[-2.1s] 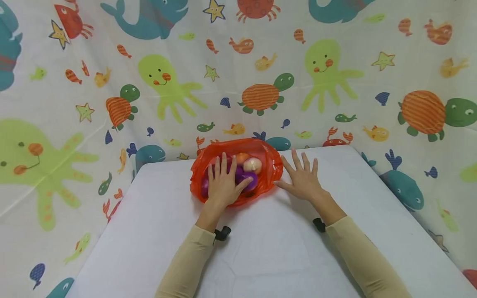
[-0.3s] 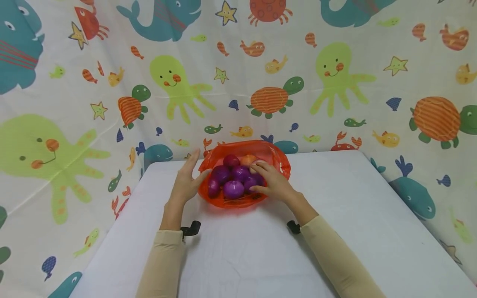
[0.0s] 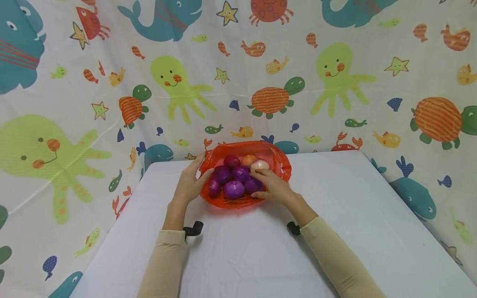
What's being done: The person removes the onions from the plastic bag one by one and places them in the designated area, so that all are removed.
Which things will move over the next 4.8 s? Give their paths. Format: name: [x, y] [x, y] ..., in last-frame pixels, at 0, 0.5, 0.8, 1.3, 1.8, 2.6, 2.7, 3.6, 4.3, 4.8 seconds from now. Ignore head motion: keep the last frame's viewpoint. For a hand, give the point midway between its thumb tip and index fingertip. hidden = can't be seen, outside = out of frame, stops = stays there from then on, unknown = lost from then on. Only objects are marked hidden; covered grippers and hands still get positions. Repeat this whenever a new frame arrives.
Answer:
purple onion: [253, 185] [253, 185] [256, 177] [274, 161] [293, 154] [327, 158] [332, 159] [354, 167] [359, 169] [359, 169]
right hand: [247, 185] [248, 184] [251, 177] [271, 163] [289, 154] [324, 157] [329, 158] [354, 165] [359, 166] [347, 151]

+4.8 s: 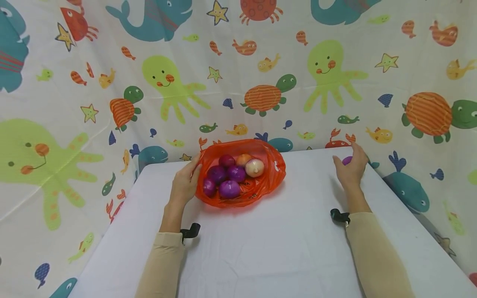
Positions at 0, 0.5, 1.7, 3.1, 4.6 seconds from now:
white onion: [254, 168] [254, 168] [253, 168] [252, 169] [279, 153]
right hand: [340, 148] [288, 150] [246, 166] [245, 171] [276, 152]

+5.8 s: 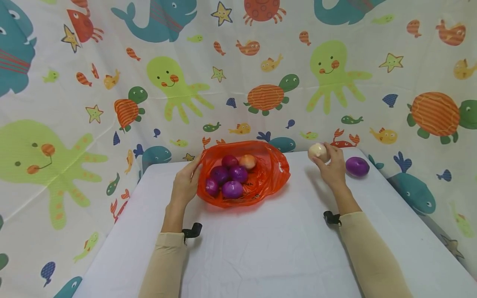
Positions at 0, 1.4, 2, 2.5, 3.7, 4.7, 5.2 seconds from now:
white onion: [317, 153] [332, 164] stops
right hand: [316, 150] [331, 160] [334, 163] [334, 164] [332, 163] [306, 153] [287, 152]

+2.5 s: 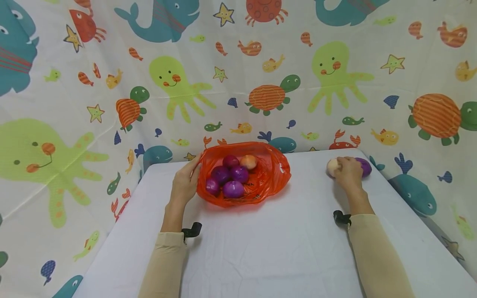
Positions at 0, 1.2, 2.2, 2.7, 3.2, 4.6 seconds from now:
right hand: [335, 164] [333, 164] [307, 153] [288, 153] [271, 157] [236, 172]

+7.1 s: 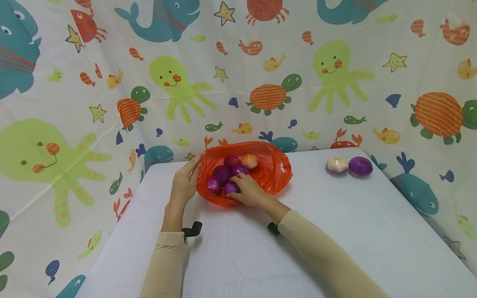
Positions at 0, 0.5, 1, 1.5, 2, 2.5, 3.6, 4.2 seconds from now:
purple onion: [233, 190] [232, 186] [236, 182] [242, 172] [255, 163] [268, 154] [291, 147] [305, 144]
right hand: [224, 190] [224, 185] [228, 181] [238, 171] [248, 164] [262, 155] [285, 146] [300, 141]

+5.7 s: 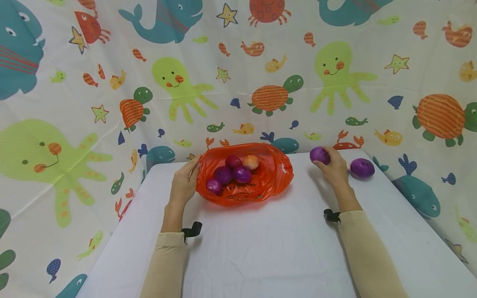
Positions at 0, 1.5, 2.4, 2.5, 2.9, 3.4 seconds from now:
purple onion: [320, 156] [316, 165] [316, 167] [316, 167] [315, 167] hidden
right hand: [316, 154] [312, 163] [311, 164] [311, 164] [308, 162] [300, 150]

